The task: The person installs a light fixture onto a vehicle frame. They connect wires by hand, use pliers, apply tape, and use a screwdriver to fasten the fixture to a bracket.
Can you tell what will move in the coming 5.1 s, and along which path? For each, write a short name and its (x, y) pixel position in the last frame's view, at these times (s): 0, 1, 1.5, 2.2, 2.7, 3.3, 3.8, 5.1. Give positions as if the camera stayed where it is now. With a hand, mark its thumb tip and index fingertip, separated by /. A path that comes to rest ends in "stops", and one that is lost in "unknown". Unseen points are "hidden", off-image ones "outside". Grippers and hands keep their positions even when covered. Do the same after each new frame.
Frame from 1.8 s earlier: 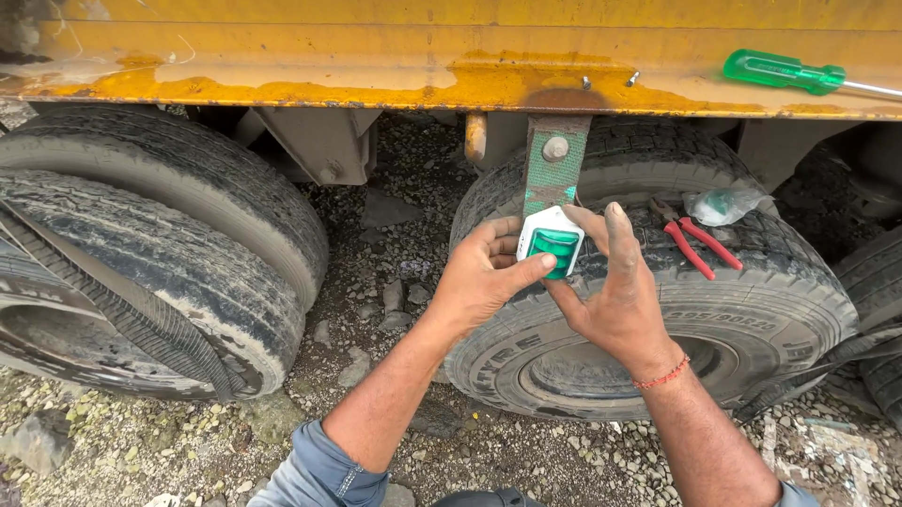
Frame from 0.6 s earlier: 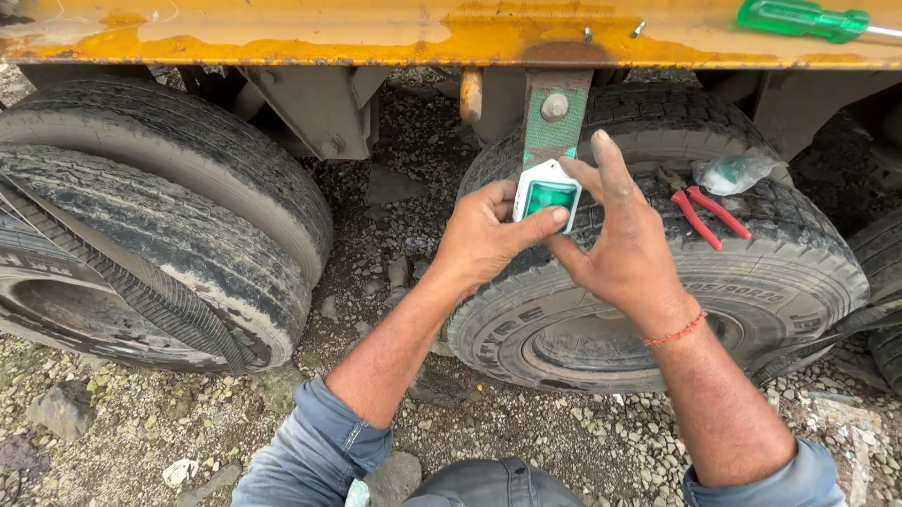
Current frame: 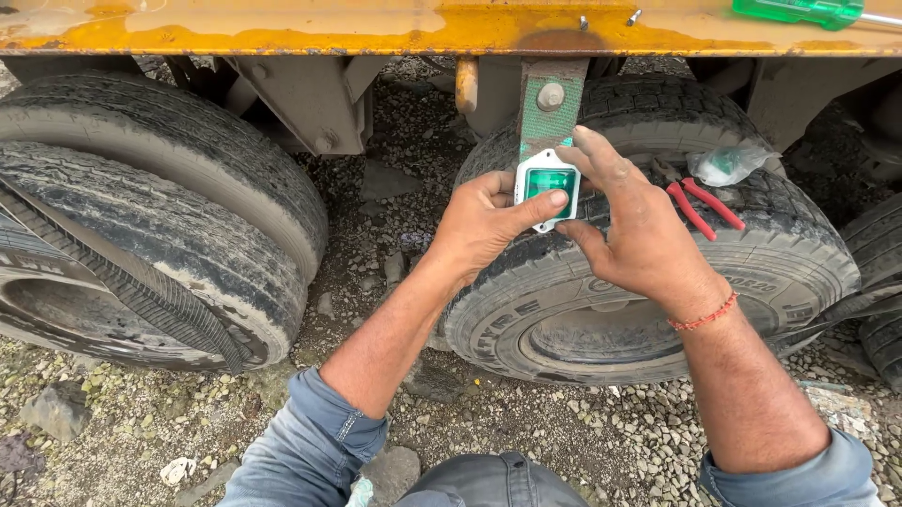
green-handled screwdriver: (827, 10) (827, 10) (827, 10) (827, 10) (827, 10) (827, 10) (827, 10) (768, 198)
small metal screw: (634, 17) (634, 17) (634, 17) (638, 4) hidden hidden (556, 150) (545, 143)
left hand: (555, 202)/(538, 189) (552, 204)/(540, 186) (552, 206)/(540, 189) (554, 203)/(526, 149) (553, 203)/(539, 148) (555, 204)/(547, 155) (559, 198)/(550, 160) (561, 193)/(535, 117)
right hand: (561, 232)/(582, 127) (554, 225)/(591, 126) (557, 222)/(575, 138) (649, 6)/(652, 5) (561, 151)/(560, 141) (555, 154)/(570, 147) (567, 148)/(574, 148) (740, 212)/(891, 196)

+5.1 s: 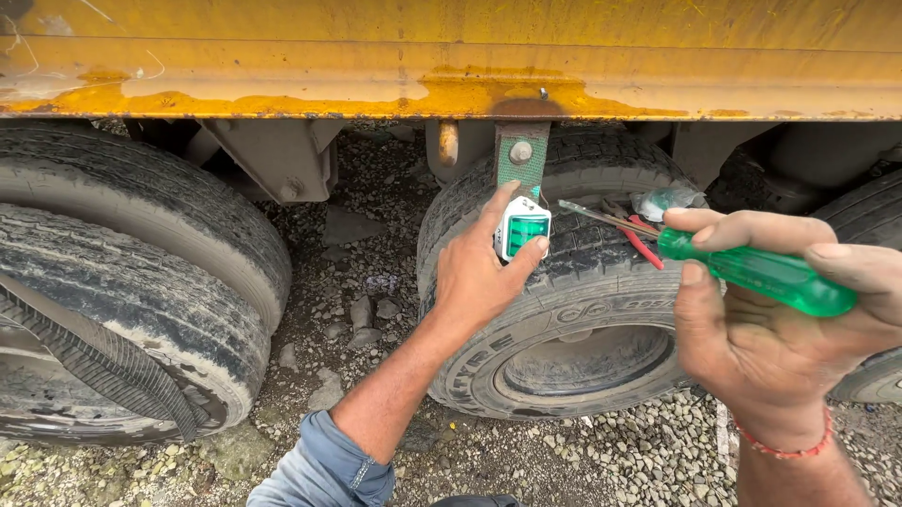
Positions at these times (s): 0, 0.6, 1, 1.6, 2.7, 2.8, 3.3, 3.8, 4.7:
green-handled screwdriver: (712, 256) (636, 221) (564, 204) (554, 211) (554, 214) (553, 210) (542, 213) (754, 237) (651, 296)
left hand: (542, 246)/(513, 182) (535, 249)/(516, 193) (541, 252)/(512, 195) (540, 255)/(514, 196) (543, 254)/(514, 196) (542, 255)/(516, 197) (540, 257)/(517, 196) (539, 261)/(525, 199) (538, 262)/(531, 199)
right hand: (692, 264)/(791, 256) (597, 213)/(600, 206) (532, 210)/(539, 201) (528, 211)/(532, 207) (528, 213)/(543, 208) (530, 211)/(542, 206) (527, 204)/(544, 209) (772, 203)/(752, 200) (661, 324)/(735, 330)

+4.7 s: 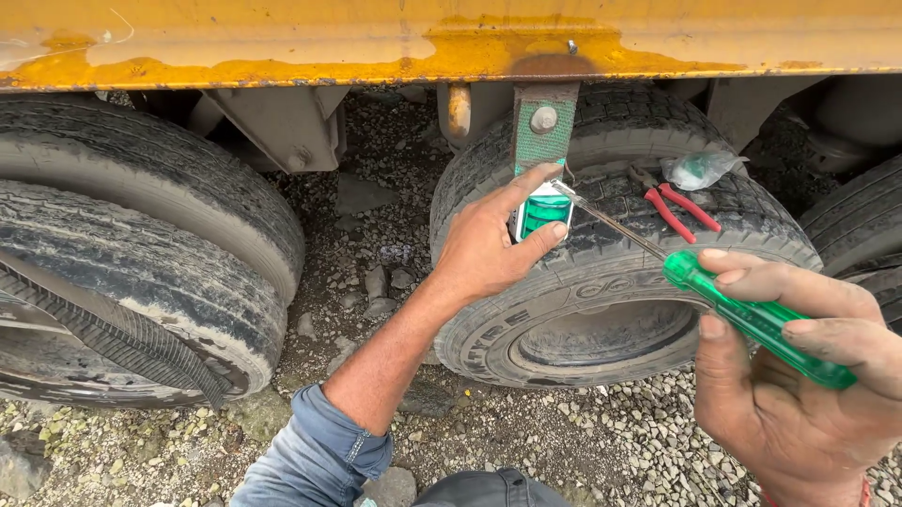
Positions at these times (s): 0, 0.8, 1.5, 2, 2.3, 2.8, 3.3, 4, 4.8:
green-handled screwdriver: (700, 279) (675, 255) (660, 251) (662, 242) (645, 259) (681, 242) (655, 242) (672, 245) (651, 248)
right hand: (709, 311)/(808, 323) (675, 284)/(764, 267) (657, 258)/(750, 261) (648, 265)/(747, 259) (631, 276)/(732, 255) (663, 247)/(805, 255) (639, 250)/(758, 259) (654, 246)/(792, 260) (630, 257)/(736, 260)

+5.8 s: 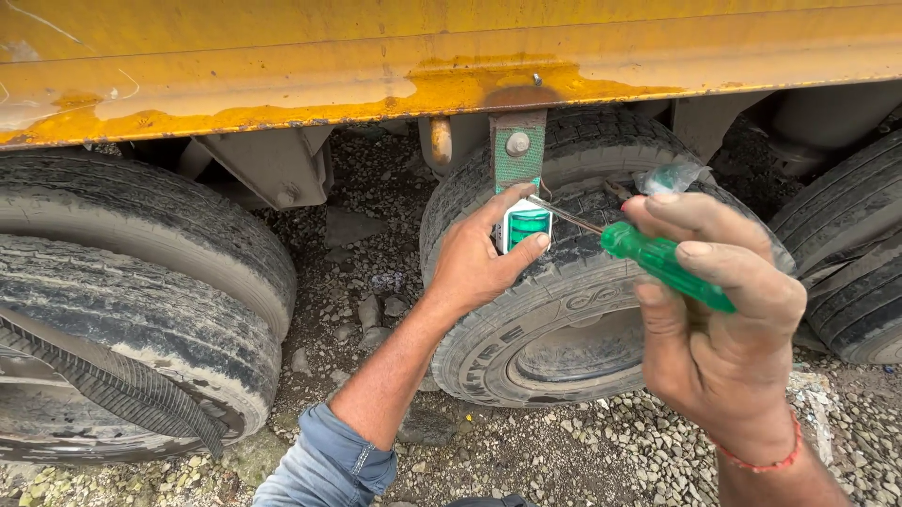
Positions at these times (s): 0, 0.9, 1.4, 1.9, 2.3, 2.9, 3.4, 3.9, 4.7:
green-handled screwdriver: (629, 245) (636, 235) (638, 241) (640, 239) (630, 245) (624, 246) (644, 233) (632, 248) (619, 246)
right hand: (633, 266)/(704, 244) (638, 258)/(714, 228) (633, 256)/(726, 226) (643, 262)/(720, 233) (634, 274)/(685, 246) (630, 284)/(686, 255) (645, 253)/(711, 225) (640, 278)/(705, 246) (618, 262)/(688, 234)

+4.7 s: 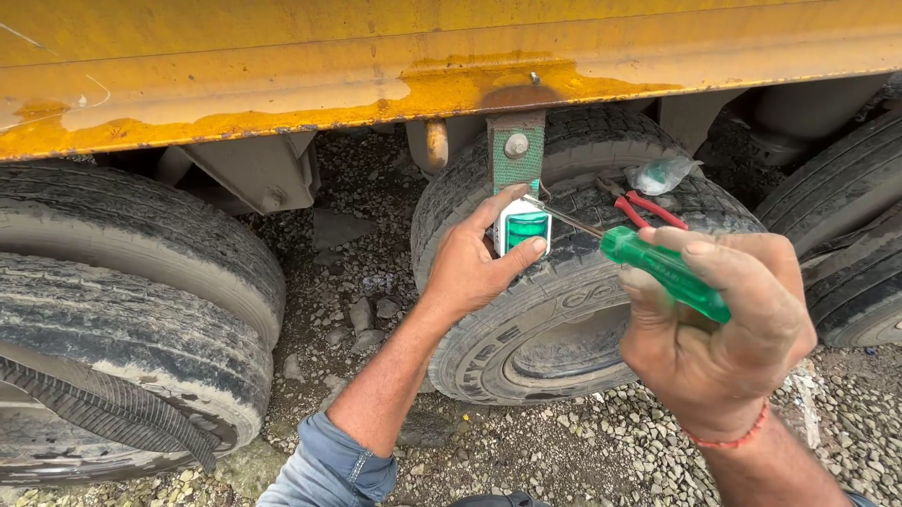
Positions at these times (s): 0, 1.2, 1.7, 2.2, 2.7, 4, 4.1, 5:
green-handled screwdriver: (626, 249) (640, 244) (631, 253) (627, 239) (627, 238) (645, 243) (668, 219) (628, 261)
right hand: (624, 265)/(698, 237) (646, 261)/(712, 232) (640, 283)/(687, 258) (627, 275)/(684, 256) (635, 267)/(684, 234) (672, 262)/(726, 246) (698, 238)/(757, 216) (646, 291)/(706, 254)

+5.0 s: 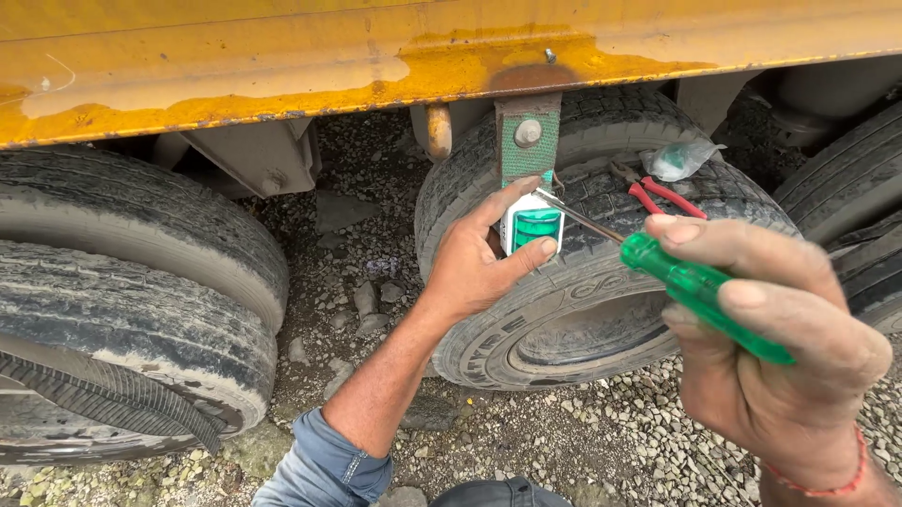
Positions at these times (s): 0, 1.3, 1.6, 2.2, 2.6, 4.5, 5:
white marker light with green lens: (534, 225) (537, 221) (542, 217) (540, 215) (541, 215) hidden (592, 221)
green-handled screwdriver: (657, 263) hidden (642, 289) (589, 291) (576, 300) (667, 365) (624, 304)
small metal screw: (537, 190) (538, 187) (540, 183) (538, 182) (539, 183) hidden (594, 190)
left hand: (553, 250)/(534, 181) (552, 235)/(517, 197) (556, 234)/(531, 207) (555, 234)/(527, 207) (558, 235)/(529, 207) (666, 301)/(609, 260) (612, 245)/(583, 228)

